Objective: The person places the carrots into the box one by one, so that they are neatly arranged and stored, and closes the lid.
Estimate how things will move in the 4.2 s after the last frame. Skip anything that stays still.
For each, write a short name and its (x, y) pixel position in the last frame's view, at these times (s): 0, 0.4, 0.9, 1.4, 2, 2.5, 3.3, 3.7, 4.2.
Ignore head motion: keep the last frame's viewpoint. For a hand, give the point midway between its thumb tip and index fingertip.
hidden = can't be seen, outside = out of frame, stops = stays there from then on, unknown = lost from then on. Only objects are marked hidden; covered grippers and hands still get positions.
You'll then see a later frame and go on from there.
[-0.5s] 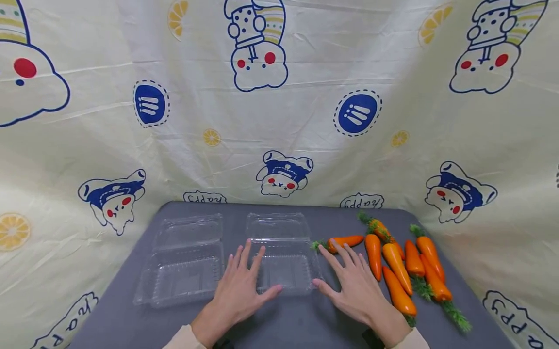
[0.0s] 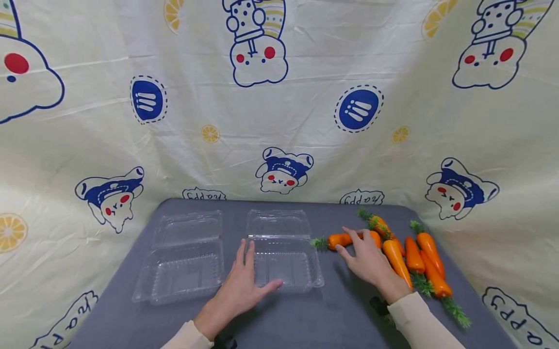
slender orange toy carrot: (342, 240) (341, 240) (345, 245) (344, 237) (330, 218) (306, 219) (289, 245) (283, 251) (277, 260)
right hand: (347, 236) (352, 231) (350, 234) (351, 224) (337, 206) (315, 211) (298, 246) (295, 254) (295, 258)

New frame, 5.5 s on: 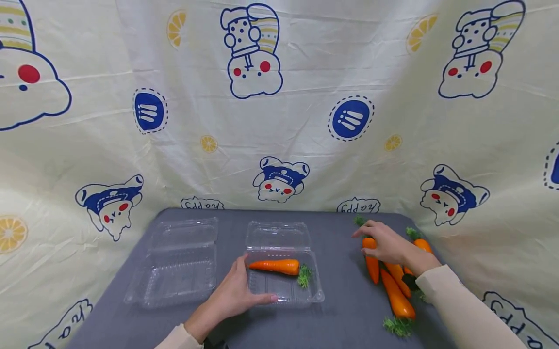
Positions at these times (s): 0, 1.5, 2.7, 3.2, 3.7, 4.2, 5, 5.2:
orange toy carrot with green top: (371, 260) (348, 261) (342, 250) (336, 246) (324, 244) (309, 244) (284, 243) (278, 248)
right hand: (363, 243) (355, 258) (350, 249) (345, 246) (334, 246) (321, 248) (294, 251) (288, 256)

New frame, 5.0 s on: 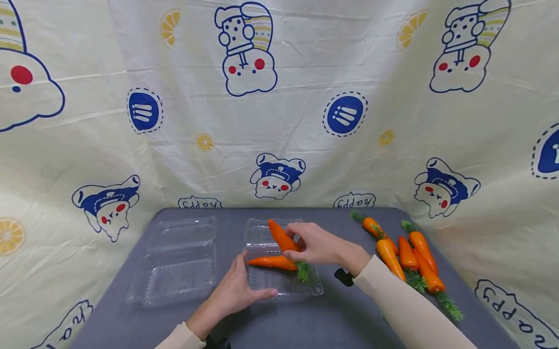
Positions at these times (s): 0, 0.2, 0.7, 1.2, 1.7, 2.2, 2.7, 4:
orange toy carrot with green top: (283, 238) (277, 243) (271, 257) (277, 268) (276, 280) (280, 286) stops
right hand: (293, 247) (287, 252) (280, 264) (288, 271) (287, 280) (287, 275) (310, 253) (385, 278)

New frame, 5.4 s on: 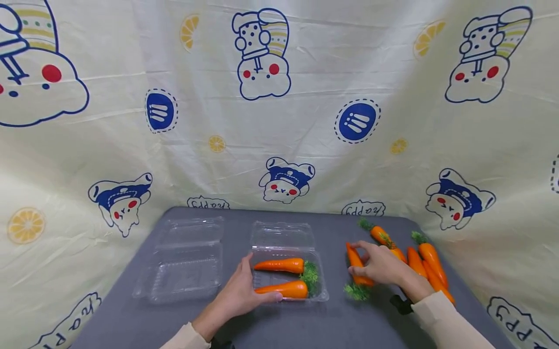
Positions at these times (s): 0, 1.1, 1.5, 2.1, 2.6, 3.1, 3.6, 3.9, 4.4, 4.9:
orange toy carrot with green top: (358, 267) (322, 240) (299, 237) (282, 243) (278, 261) (275, 268) (277, 278) (283, 276) stops
light orange toy carrot: (397, 257) (397, 257) (397, 257) (397, 257) (397, 257) (397, 257) (397, 257) (397, 257) (397, 257) (392, 270)
right hand: (358, 256) (325, 229) (303, 228) (288, 247) (289, 269) (289, 273) (293, 277) (303, 260) (375, 249) (397, 270)

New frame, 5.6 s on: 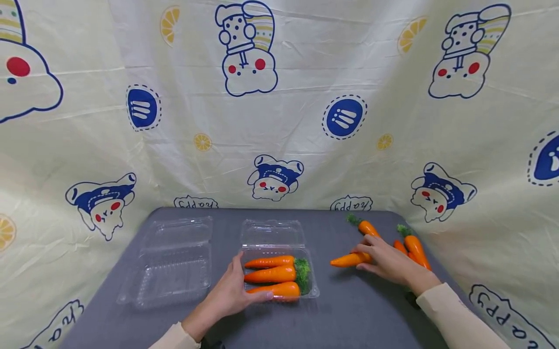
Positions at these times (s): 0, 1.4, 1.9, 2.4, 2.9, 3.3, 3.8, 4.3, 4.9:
light orange toy carrot: (353, 260) (315, 227) (296, 224) (281, 233) (277, 241) (273, 248) (271, 259) stops
right hand: (362, 260) (323, 233) (304, 229) (291, 236) (290, 245) (289, 250) (285, 256) (284, 254) (310, 234)

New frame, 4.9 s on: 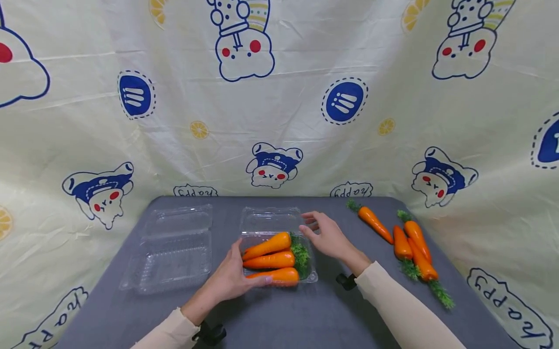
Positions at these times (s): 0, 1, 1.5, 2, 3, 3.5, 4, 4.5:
left hand: (266, 253) (250, 235) (250, 235) (249, 235) (250, 245) (249, 260) (251, 263) (251, 263)
right hand: (309, 221) (313, 234) (314, 233) (314, 234) (320, 238) (323, 255) (321, 263) (322, 265)

